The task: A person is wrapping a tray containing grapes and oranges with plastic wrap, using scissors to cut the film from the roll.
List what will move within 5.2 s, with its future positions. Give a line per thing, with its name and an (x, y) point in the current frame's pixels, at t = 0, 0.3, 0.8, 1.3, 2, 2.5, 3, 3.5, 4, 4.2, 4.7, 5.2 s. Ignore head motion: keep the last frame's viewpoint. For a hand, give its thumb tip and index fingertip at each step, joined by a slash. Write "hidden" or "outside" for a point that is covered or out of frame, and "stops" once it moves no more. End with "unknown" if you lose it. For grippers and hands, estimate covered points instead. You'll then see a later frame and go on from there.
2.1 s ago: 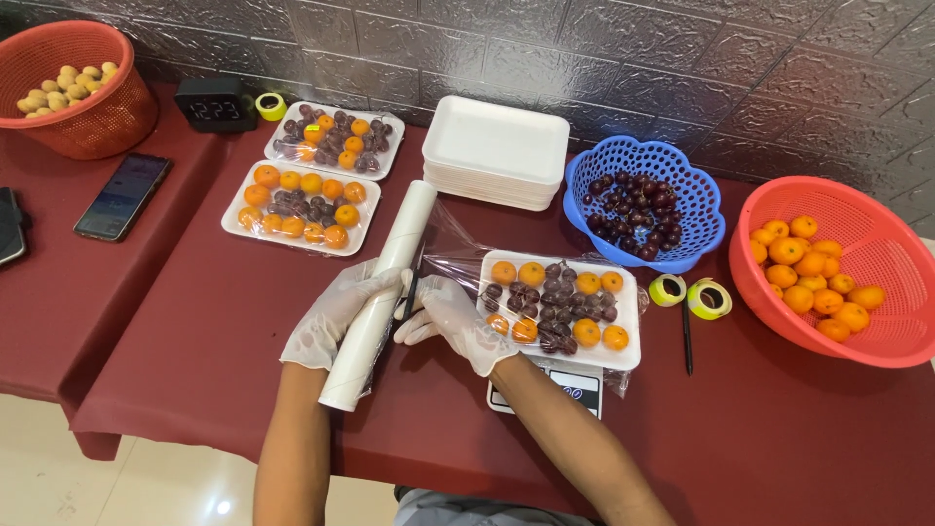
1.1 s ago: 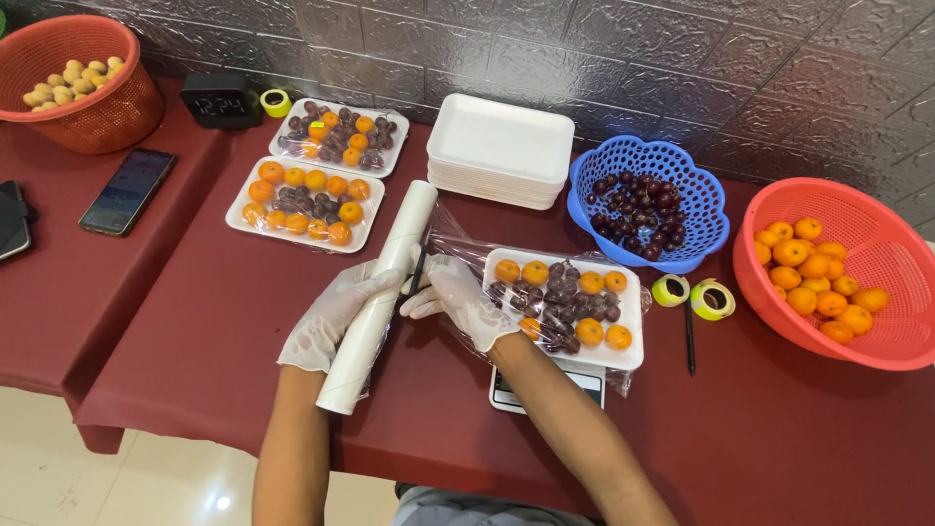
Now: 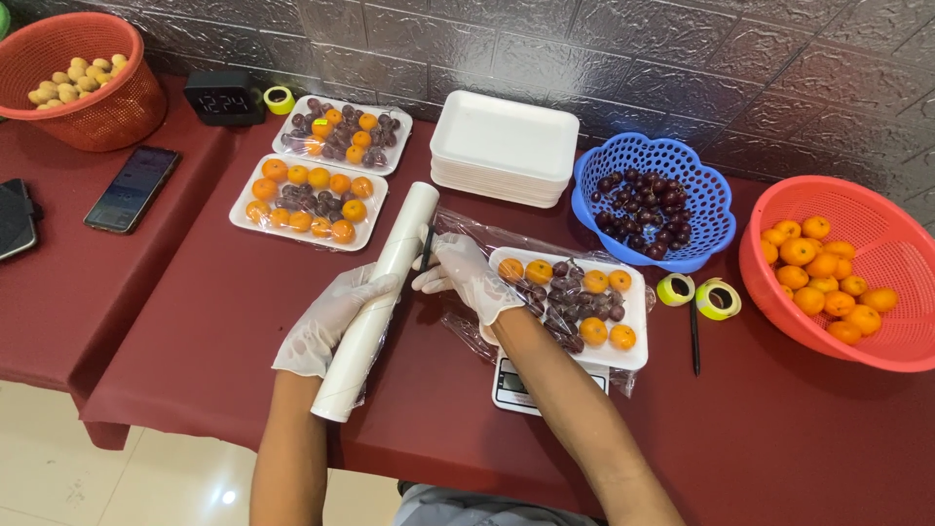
roll of plastic wrap: (378, 301) (374, 298) (399, 291) (422, 291) stops
black-handled scissors: (428, 243) (432, 234) (531, 240) (710, 342) (704, 378) (708, 380) stops
left hand: (408, 283)/(402, 281) (403, 284)/(395, 281) (433, 278)/(406, 258) (447, 279)/(422, 263) (445, 285)/(406, 255) (449, 281)/(417, 247) (494, 273)/(492, 240) (493, 273)/(494, 244) (494, 268)/(499, 236) (503, 269)/(512, 235) (487, 266)/(502, 238) (476, 262)/(490, 237)
right hand: (417, 222)/(418, 248) (420, 223)/(421, 244) (517, 250)/(513, 239) (693, 356)/(720, 325) (703, 394)/(709, 359) (699, 339)/(712, 309) (652, 306)/(658, 284) (671, 309)/(675, 288) (691, 303)/(705, 267) (664, 301)/(675, 259) (656, 306)/(662, 259) (652, 311)/(663, 269)

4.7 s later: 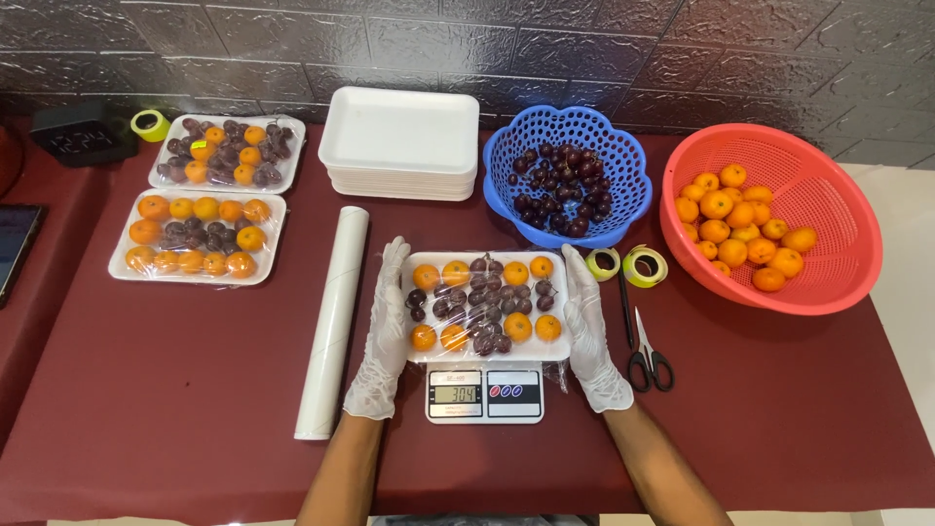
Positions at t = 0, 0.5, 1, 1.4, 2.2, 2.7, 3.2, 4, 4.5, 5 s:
left hand: (390, 284)/(406, 248) (378, 281)/(396, 248) (381, 279)/(400, 251) (378, 278)/(405, 254) (379, 272)/(409, 255) (403, 267)/(417, 256) (388, 257)/(404, 261) (399, 256)/(418, 259) (395, 254)/(410, 254) (390, 260)/(406, 295)
right hand: (565, 301)/(570, 246) (568, 302)/(578, 252) (570, 299)/(577, 257) (572, 294)/(578, 256) (576, 291)/(573, 256) (586, 288)/(571, 253) (583, 292)/(565, 257) (584, 288)/(557, 259) (584, 287)/(552, 260) (583, 289)/(547, 264)

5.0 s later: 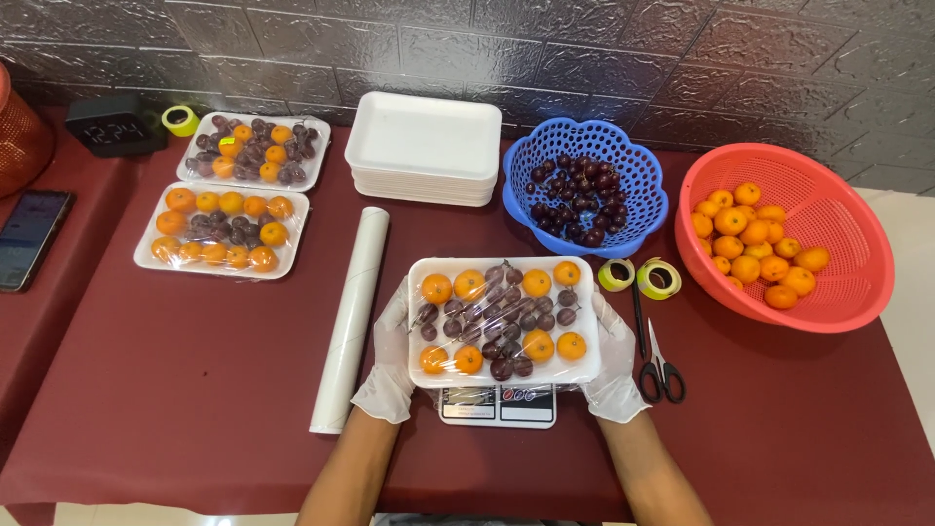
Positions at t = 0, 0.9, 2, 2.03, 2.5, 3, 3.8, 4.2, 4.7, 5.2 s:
white foam tray of grapes and oranges: (503, 320) (501, 326) (494, 314) (491, 312) (477, 302) (475, 303) (480, 305) stops
left hand: (419, 258)/(433, 292) (400, 275)/(442, 279) (416, 273)/(457, 290) (412, 273)/(455, 289) (395, 278)/(427, 275) (390, 279)/(429, 280) (392, 282)/(430, 279) (400, 282)/(428, 278) (405, 286)/(435, 278) (394, 300)/(443, 290)
right hand: (602, 296)/(566, 271) (598, 294)/(556, 274) (616, 278)/(560, 260) (620, 276)/(560, 257) (551, 337)/(570, 288) (558, 323)/(561, 328) (562, 325)/(576, 324) (564, 325)/(576, 336) (560, 329)/(561, 323) (559, 309)/(537, 285)

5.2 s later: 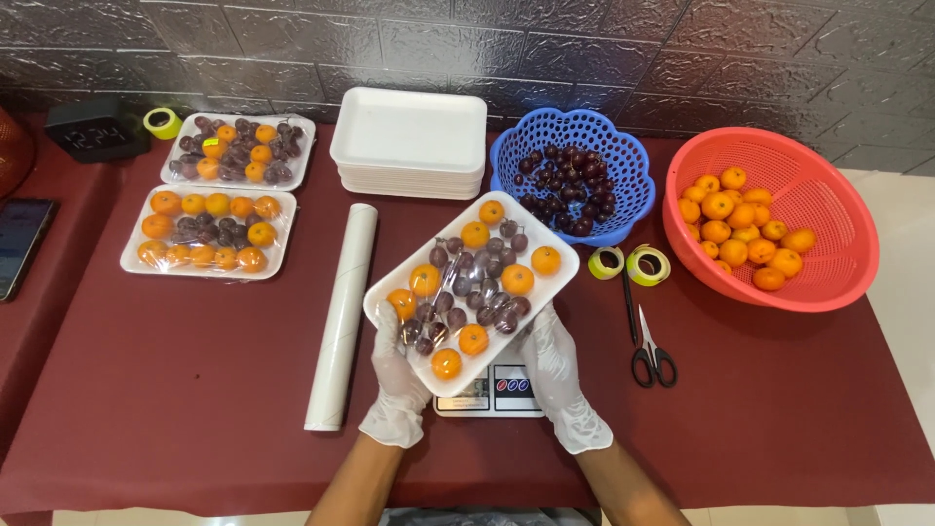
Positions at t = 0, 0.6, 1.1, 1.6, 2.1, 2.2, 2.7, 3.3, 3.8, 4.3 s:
white foam tray of grapes and oranges: (472, 292) (516, 310) (501, 318) (496, 316) (483, 303) (477, 298) (471, 295) (472, 295) (479, 306) (489, 321)
left hand: (382, 293)/(431, 282) (389, 301)/(438, 278) (427, 286)/(471, 265) (428, 284)/(481, 290) (404, 284)/(465, 276) (397, 285)/(454, 271) (392, 287)/(448, 265) (390, 290)/(443, 270) (397, 275)/(453, 275) (412, 286)/(463, 277)
right hand: (547, 296)/(526, 274) (584, 288)/(560, 275) (572, 283)/(539, 272) (566, 276)/(539, 260) (595, 304)/(591, 256) (576, 346)/(596, 286) (533, 367)/(558, 335) (528, 366)/(533, 356) (516, 380)/(530, 369) (513, 372)/(524, 359)

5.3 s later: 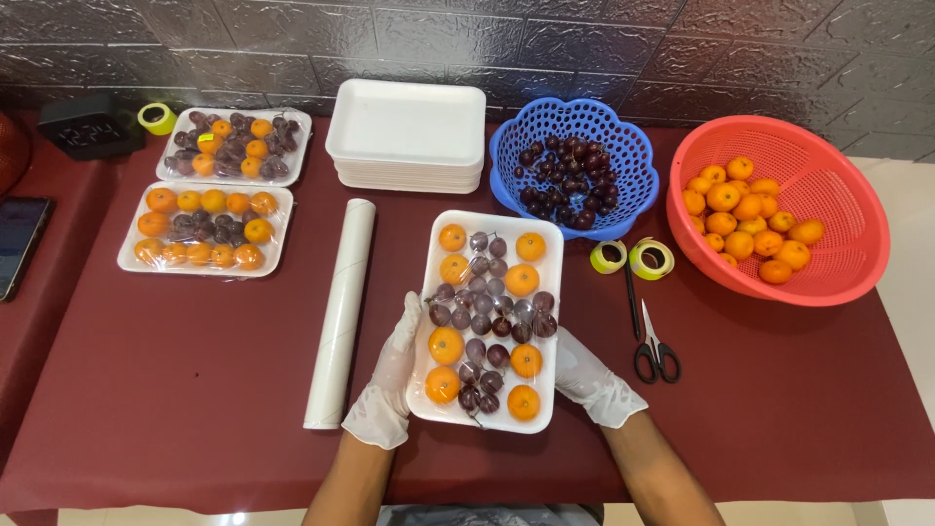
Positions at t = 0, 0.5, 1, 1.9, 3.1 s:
left hand: (414, 279)/(465, 303) (427, 279)/(478, 305) (426, 290)/(475, 288) (420, 291)/(466, 278) (366, 317)/(417, 295)
right hand: (515, 353)/(511, 343) (519, 356)/(508, 350) (565, 301)/(523, 343) (549, 304)/(524, 324) (572, 325)/(544, 311)

